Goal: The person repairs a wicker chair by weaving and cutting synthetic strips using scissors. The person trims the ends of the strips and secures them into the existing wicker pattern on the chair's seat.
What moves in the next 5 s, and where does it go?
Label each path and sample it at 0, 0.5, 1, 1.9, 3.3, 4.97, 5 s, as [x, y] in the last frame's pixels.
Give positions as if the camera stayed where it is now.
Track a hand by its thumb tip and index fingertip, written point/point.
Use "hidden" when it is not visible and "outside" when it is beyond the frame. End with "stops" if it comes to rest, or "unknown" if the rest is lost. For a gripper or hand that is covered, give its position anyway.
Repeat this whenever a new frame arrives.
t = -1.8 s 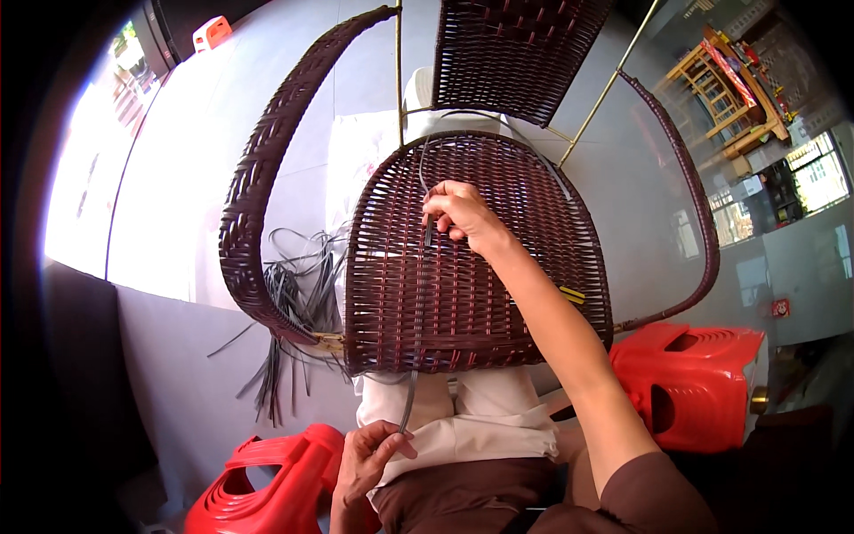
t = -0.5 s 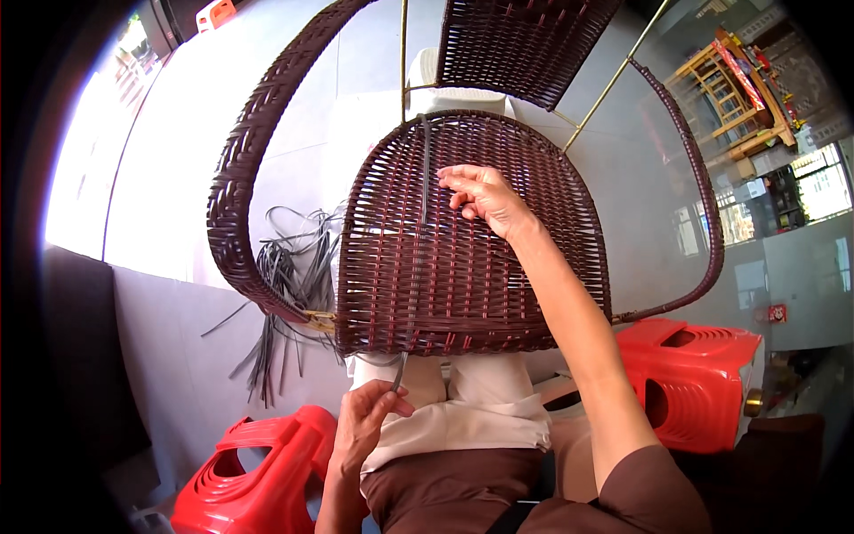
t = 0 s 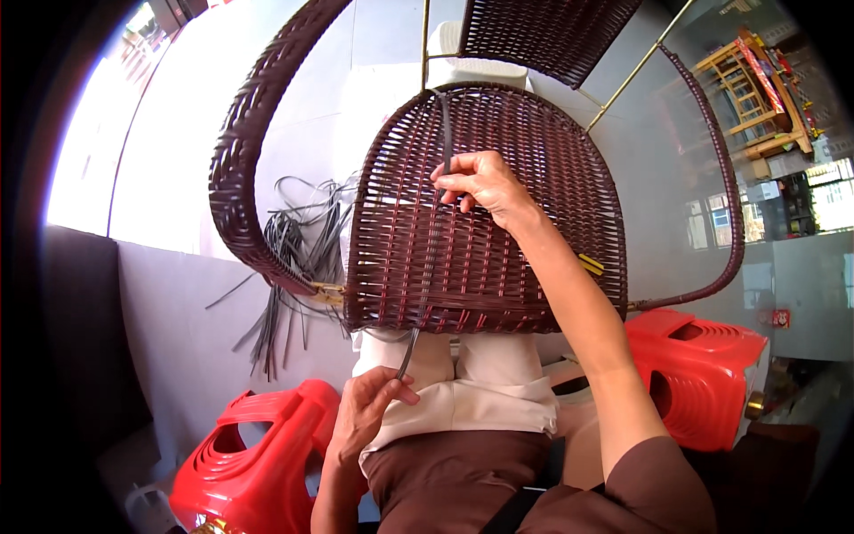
long gray synthetic wicker strip: [436, 207] [452, 187] [462, 201] [473, 195] [484, 189] [461, 196] [457, 194]
left hand: [397, 380]/[407, 383] [404, 369]/[413, 368] [383, 388]/[388, 388] [379, 349]/[380, 342] [373, 358]/[375, 350] [354, 387]/[355, 378] [352, 394]/[352, 384]
right hand: [437, 179]/[436, 178] [491, 65]/[492, 73] [469, 170]/[464, 168] [468, 167]/[464, 170] [470, 166]/[466, 168] [465, 170]/[466, 176] [461, 169]/[462, 175]

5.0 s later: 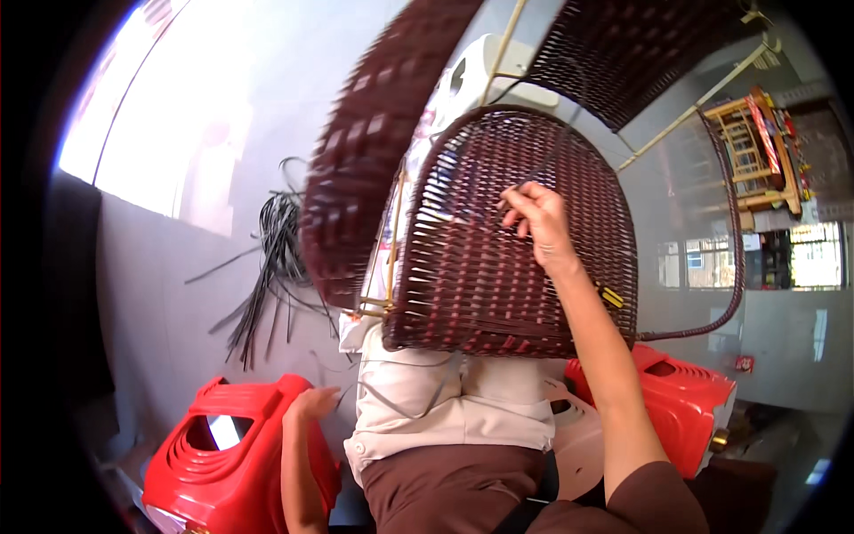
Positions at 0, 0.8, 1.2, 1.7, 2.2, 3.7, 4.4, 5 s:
left hand: [337, 398]/[336, 386] [437, 371]/[435, 367] [435, 378]/[439, 378] [435, 378]/[441, 382] [436, 373]/[439, 372] [438, 374]/[441, 372] [432, 385]/[438, 380] [396, 409]/[401, 399]
right hand: [509, 194]/[508, 200] [539, 112]/[535, 121] [513, 173]/[510, 181] [495, 196]/[497, 201] [548, 104]/[542, 111] [496, 186]/[483, 192] [534, 89]/[532, 98] [487, 200]/[488, 197]

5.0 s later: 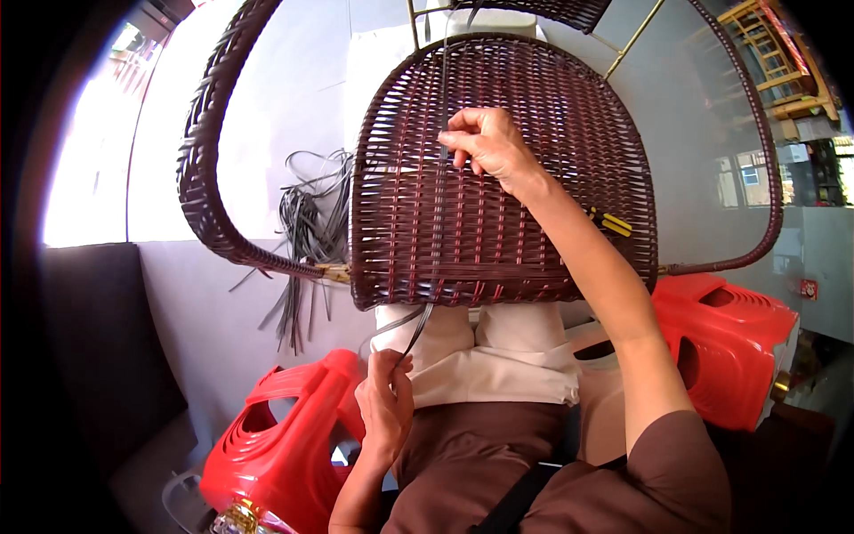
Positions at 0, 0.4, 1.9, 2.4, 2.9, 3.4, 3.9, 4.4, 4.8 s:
long gray synthetic wicker strip: [443, 160] [445, 158] [408, 384] [421, 310] [382, 385] [385, 381] [390, 372] [367, 373] [371, 374]
left hand: [395, 369]/[397, 359] [353, 375]/[353, 371] [398, 493]/[404, 474] [334, 283]/[404, 176] [330, 442]/[341, 422] [322, 452]/[338, 456] [319, 447]/[335, 450] [310, 411]/[302, 399] [313, 383]/[307, 378]
right hand: [442, 140]/[445, 137] [442, 136]/[445, 136] [467, 324]/[465, 322] [462, 304]/[462, 300] [458, 291]/[457, 284] [457, 293]/[453, 288] [429, 336]/[419, 324] [415, 359]/[402, 347] [423, 364]/[422, 358]

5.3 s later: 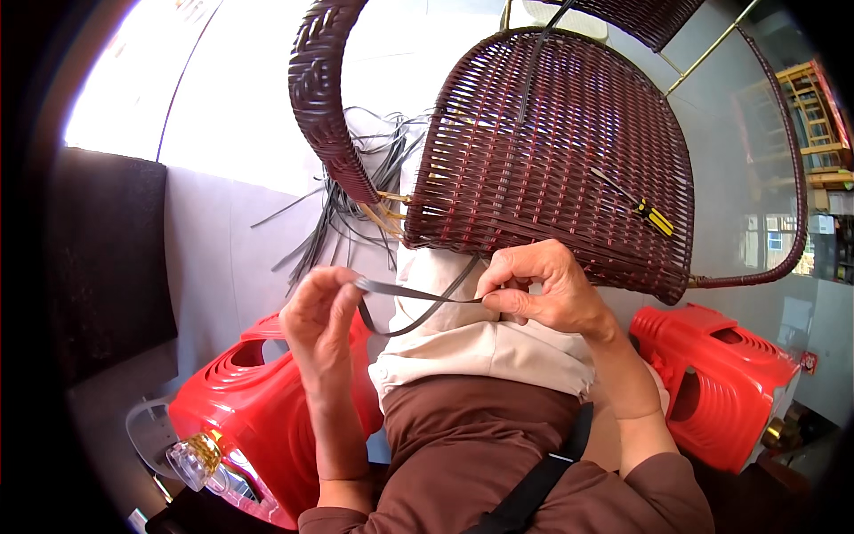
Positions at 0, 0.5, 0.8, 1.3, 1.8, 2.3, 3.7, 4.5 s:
long gray synthetic wicker strip: [414, 294] [438, 307] [439, 318] [471, 282] [519, 138] [517, 126] [533, 115] [521, 121]
left hand: [350, 286]/[348, 281] [397, 361]/[399, 364] [388, 393]/[392, 392] [397, 455]/[407, 438] [387, 441]/[394, 435] [381, 432]/[382, 423] [415, 386]/[431, 384] [466, 331]/[483, 332]
right hand: [488, 301]/[483, 296] [514, 312]/[520, 306] [481, 270]/[484, 269] [544, 145]/[541, 151] [518, 89]/[520, 96] [520, 91]/[525, 100] [548, 35]/[545, 44] [515, 99]/[527, 108]

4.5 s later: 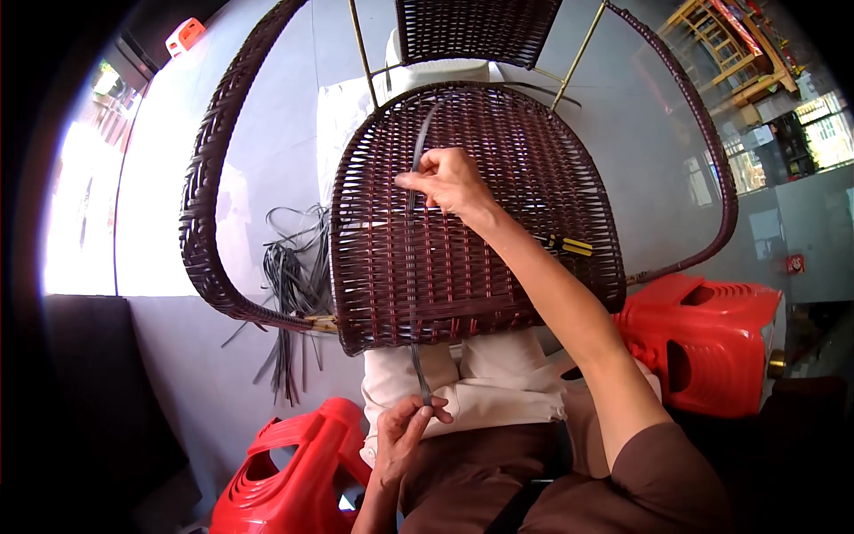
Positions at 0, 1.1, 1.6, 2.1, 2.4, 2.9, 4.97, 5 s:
long gray synthetic wicker strip: [412, 204] [415, 195] [419, 164] [416, 166] [410, 172] [407, 175] [418, 166] [417, 166]
left hand: [427, 408]/[442, 403] [417, 361]/[420, 357] [409, 351]/[403, 357] [410, 324]/[393, 316] [408, 320]/[392, 300] [405, 316]/[407, 288] [388, 338]/[412, 323] [389, 338]/[411, 324]
right hand: [403, 179]/[418, 183] [410, 151]/[412, 157] [403, 188]/[403, 193] [403, 190]/[401, 195] [399, 188]/[397, 192] [397, 188]/[396, 195] [409, 178]/[405, 193] [409, 178]/[404, 194]

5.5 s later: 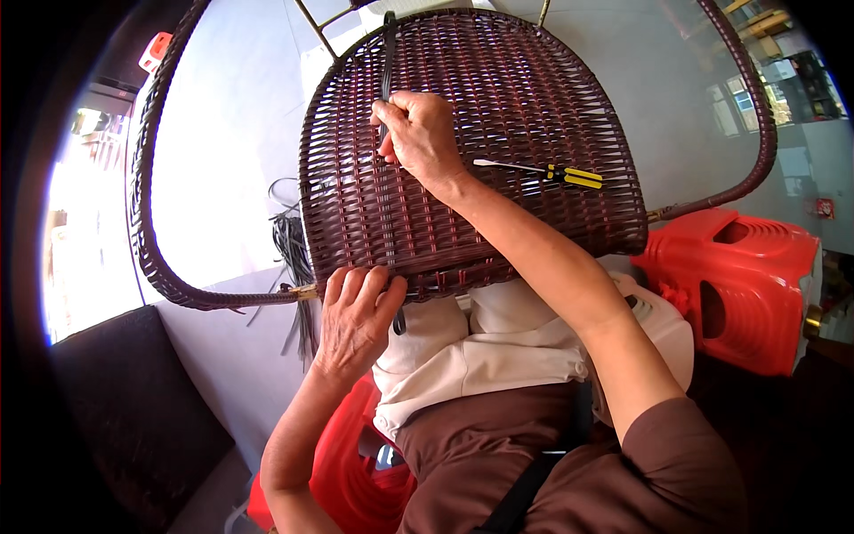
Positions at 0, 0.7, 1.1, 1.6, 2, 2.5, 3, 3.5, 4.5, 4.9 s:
long gray synthetic wicker strip: [386, 93] [384, 107] [378, 93] [403, 94] [404, 92] [409, 90] [390, 83] [369, 90] [373, 317] [374, 270]
left hand: [386, 305]/[397, 282] [382, 302]/[395, 280] [379, 292]/[393, 280] [381, 298]/[378, 286] [409, 311]/[400, 290] [399, 305]/[373, 279] [432, 288]/[381, 243] [433, 286]/[384, 244] [318, 232]/[355, 228] [371, 310]/[407, 316]
right hand: [373, 103]/[372, 123] [378, 38]/[374, 55] [368, 111]/[370, 135] [391, 99]/[381, 130] [391, 99]/[382, 129] [395, 98]/[386, 132] [377, 91]/[373, 124] [356, 101]/[361, 130] [412, 348]/[405, 333] [390, 236]/[368, 252]

